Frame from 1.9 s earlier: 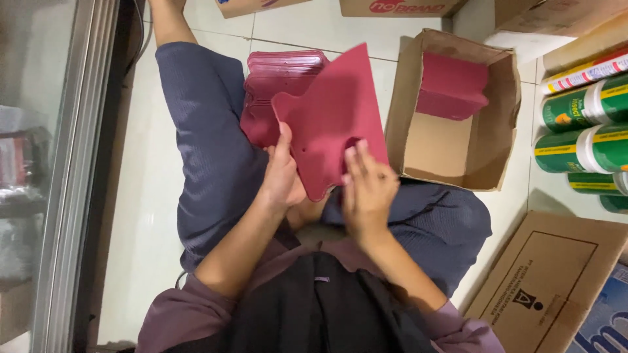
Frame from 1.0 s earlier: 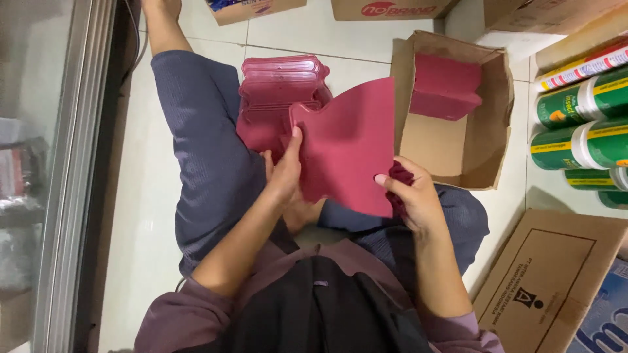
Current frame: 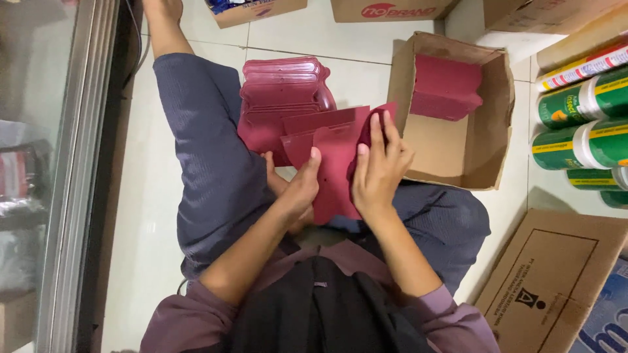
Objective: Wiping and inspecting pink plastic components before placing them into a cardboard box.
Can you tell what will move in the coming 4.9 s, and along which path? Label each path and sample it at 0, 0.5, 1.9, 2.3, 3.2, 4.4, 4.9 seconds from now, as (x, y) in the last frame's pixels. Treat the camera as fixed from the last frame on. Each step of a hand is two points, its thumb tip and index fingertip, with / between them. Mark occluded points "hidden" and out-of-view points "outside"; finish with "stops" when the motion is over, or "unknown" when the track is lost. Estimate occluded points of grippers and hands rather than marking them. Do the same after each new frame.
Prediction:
dark red wiping cloth: (374, 127) (416, 131) (354, 140) (369, 141) (373, 156) (421, 117) (439, 129)
pink plastic panel: (339, 165) (343, 173) (337, 155) (332, 149) (297, 127) (458, 75) (446, 78)
left hand: (303, 160)/(278, 151) (298, 164)/(264, 155) (284, 152)/(268, 149) (291, 151)/(265, 145) (244, 116)/(285, 116) (305, 171)/(311, 158) (316, 177)/(321, 164)
right hand: (358, 150)/(363, 120) (422, 121)/(421, 102) (350, 158)/(349, 137) (369, 149)/(372, 125) (378, 158)/(372, 146) (436, 95)/(428, 106) (442, 103)/(453, 90)

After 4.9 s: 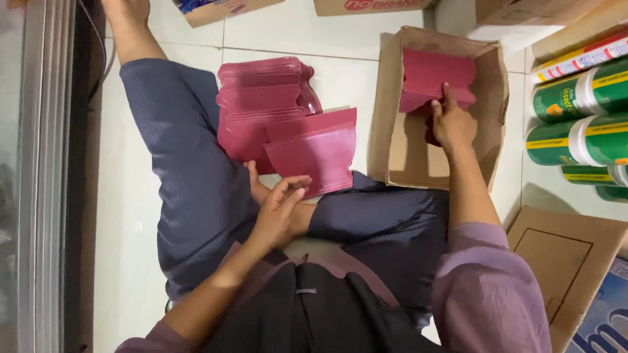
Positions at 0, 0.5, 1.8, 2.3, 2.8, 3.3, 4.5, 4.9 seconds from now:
dark red wiping cloth: (432, 129) (428, 136) (394, 188) (389, 186) (350, 193) (312, 203) (424, 136) (292, 185)
pink plastic panel: (314, 160) (314, 160) (307, 173) (306, 176) (285, 235) (296, 205) (310, 226) (307, 234)
left hand: (302, 191)/(307, 176) (310, 188)/(302, 163) (313, 184)/(319, 159) (323, 159)/(324, 158) (331, 170)/(324, 167) (299, 148)/(276, 148) (276, 169)/(255, 167) (272, 157)/(250, 158)
right hand: (434, 103)/(446, 88) (441, 105)/(429, 96) (405, 162)/(393, 154) (401, 161)/(389, 153) (337, 199)/(336, 174) (297, 201)/(304, 183) (444, 119)/(431, 114) (287, 195)/(286, 161)

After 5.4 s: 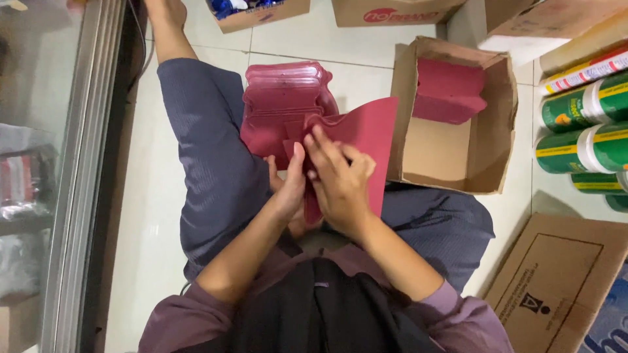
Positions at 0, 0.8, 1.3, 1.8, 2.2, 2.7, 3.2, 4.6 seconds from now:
dark red wiping cloth: (314, 142) (313, 168) (314, 179) (394, 176) (350, 211) (314, 165) (337, 133) (347, 155)
pink plastic panel: (353, 157) (337, 134) (330, 129) (333, 153) (295, 196) (346, 158) (343, 177) (329, 130)
left hand: (294, 156)/(267, 160) (303, 130)/(275, 142) (289, 129)/(309, 129) (292, 130)/(295, 139) (278, 146)/(306, 160) (302, 145)/(268, 156) (299, 162)/(264, 158) (282, 128)/(299, 133)
right hand: (312, 166)/(308, 138) (311, 184)/(314, 153) (316, 194)/(316, 167) (389, 149)/(379, 144) (348, 206)/(333, 200) (312, 178)/(311, 150) (335, 151)/(332, 122) (345, 172)/(347, 147)

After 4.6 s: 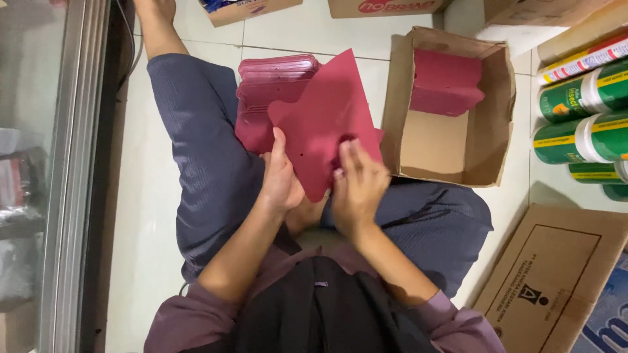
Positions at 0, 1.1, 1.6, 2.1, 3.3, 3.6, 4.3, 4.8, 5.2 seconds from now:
dark red wiping cloth: (344, 153) (417, 160) (422, 107) (439, 125) (338, 167) (340, 168) (335, 141) (314, 142) (419, 125)
pink plastic panel: (326, 127) (450, 90) (463, 71) (450, 74) stops
pink plastic panel: (343, 142) (343, 142) (343, 142) (343, 142) (334, 147) (334, 139) (337, 149) (344, 163) (328, 168)
left hand: (278, 126)/(295, 131) (359, 163)/(344, 132) (335, 174)/(326, 154) (334, 176)/(326, 157) (320, 166)/(300, 160) (320, 152)/(309, 155) (313, 133)/(329, 136) (314, 151)/(273, 153) (287, 140)/(259, 150)
right hand: (342, 170)/(344, 145) (413, 140)/(426, 136) (442, 85)/(444, 98) (437, 114)/(454, 88) (335, 184)/(344, 145) (331, 181)/(336, 154) (343, 152)/(346, 132) (313, 158)/(304, 133) (428, 116)/(427, 102)

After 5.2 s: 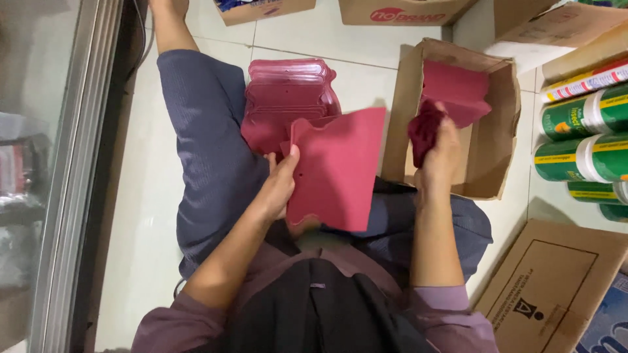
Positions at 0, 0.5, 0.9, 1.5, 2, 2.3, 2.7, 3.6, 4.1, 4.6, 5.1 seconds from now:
dark red wiping cloth: (424, 132) (325, 136) (319, 134) (336, 144) (317, 185) (373, 164) (356, 163) (319, 160) (329, 145) (380, 125) (334, 141)
pink plastic panel: (336, 169) (347, 152) (351, 160) (338, 133) (333, 123) (308, 119) (373, 182) (349, 154) (345, 164) (344, 178) (359, 163)
left hand: (294, 139)/(264, 149) (289, 146)/(279, 136) (291, 136)/(306, 132) (303, 115)/(305, 130) (283, 110)/(316, 112) (276, 109)/(294, 105) (338, 195)/(374, 195) (307, 142)/(273, 148) (304, 163)/(268, 153) (298, 147)/(287, 148) (296, 138)/(273, 143)
right hand: (434, 123)/(433, 109) (322, 158)/(320, 128) (317, 148)/(313, 121) (326, 168)/(332, 139) (318, 200)/(317, 178) (376, 169)/(374, 149) (411, 164)/(391, 164) (319, 175)/(320, 148) (322, 162)/(327, 131) (375, 135)/(383, 116) (326, 161)/(328, 134)

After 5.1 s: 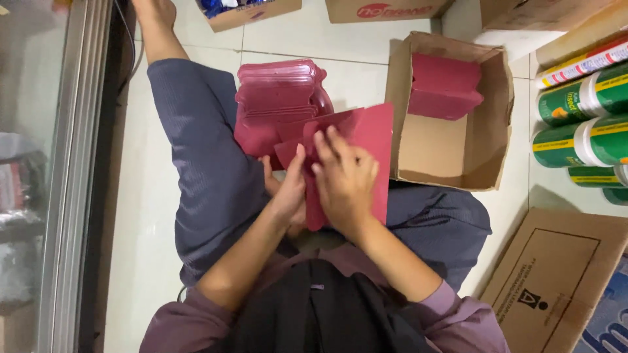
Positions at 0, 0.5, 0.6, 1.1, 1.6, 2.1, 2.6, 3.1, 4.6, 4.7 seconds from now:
dark red wiping cloth: (322, 145) (339, 153) (307, 173) (366, 172) (401, 183) (426, 129) (432, 124) (427, 133) (383, 158) (331, 163)
pink plastic panel: (348, 165) (331, 143) (333, 137) (290, 112) (432, 100) (452, 87) (456, 87) (446, 79) (438, 79) (438, 79)
pink plastic panel: (286, 153) (286, 153) (286, 153) (286, 153) (286, 153) (286, 153) (286, 153) (325, 159) (327, 165) (333, 159)
left hand: (284, 144)/(264, 150) (297, 128)/(267, 148) (293, 134)/(267, 154) (285, 134)/(279, 126) (390, 168)/(381, 128) (309, 174)/(283, 138) (304, 170)/(278, 144) (292, 160)/(279, 146) (305, 153)/(280, 157) (313, 148)/(287, 153)
right hand: (316, 165)/(315, 138) (328, 170)/(332, 144) (304, 191)/(304, 167) (357, 168)/(365, 155) (406, 170)/(407, 166) (437, 116)/(434, 121) (447, 108)/(443, 113) (431, 117)/(446, 93) (392, 141)/(390, 133) (345, 164)/(354, 142)

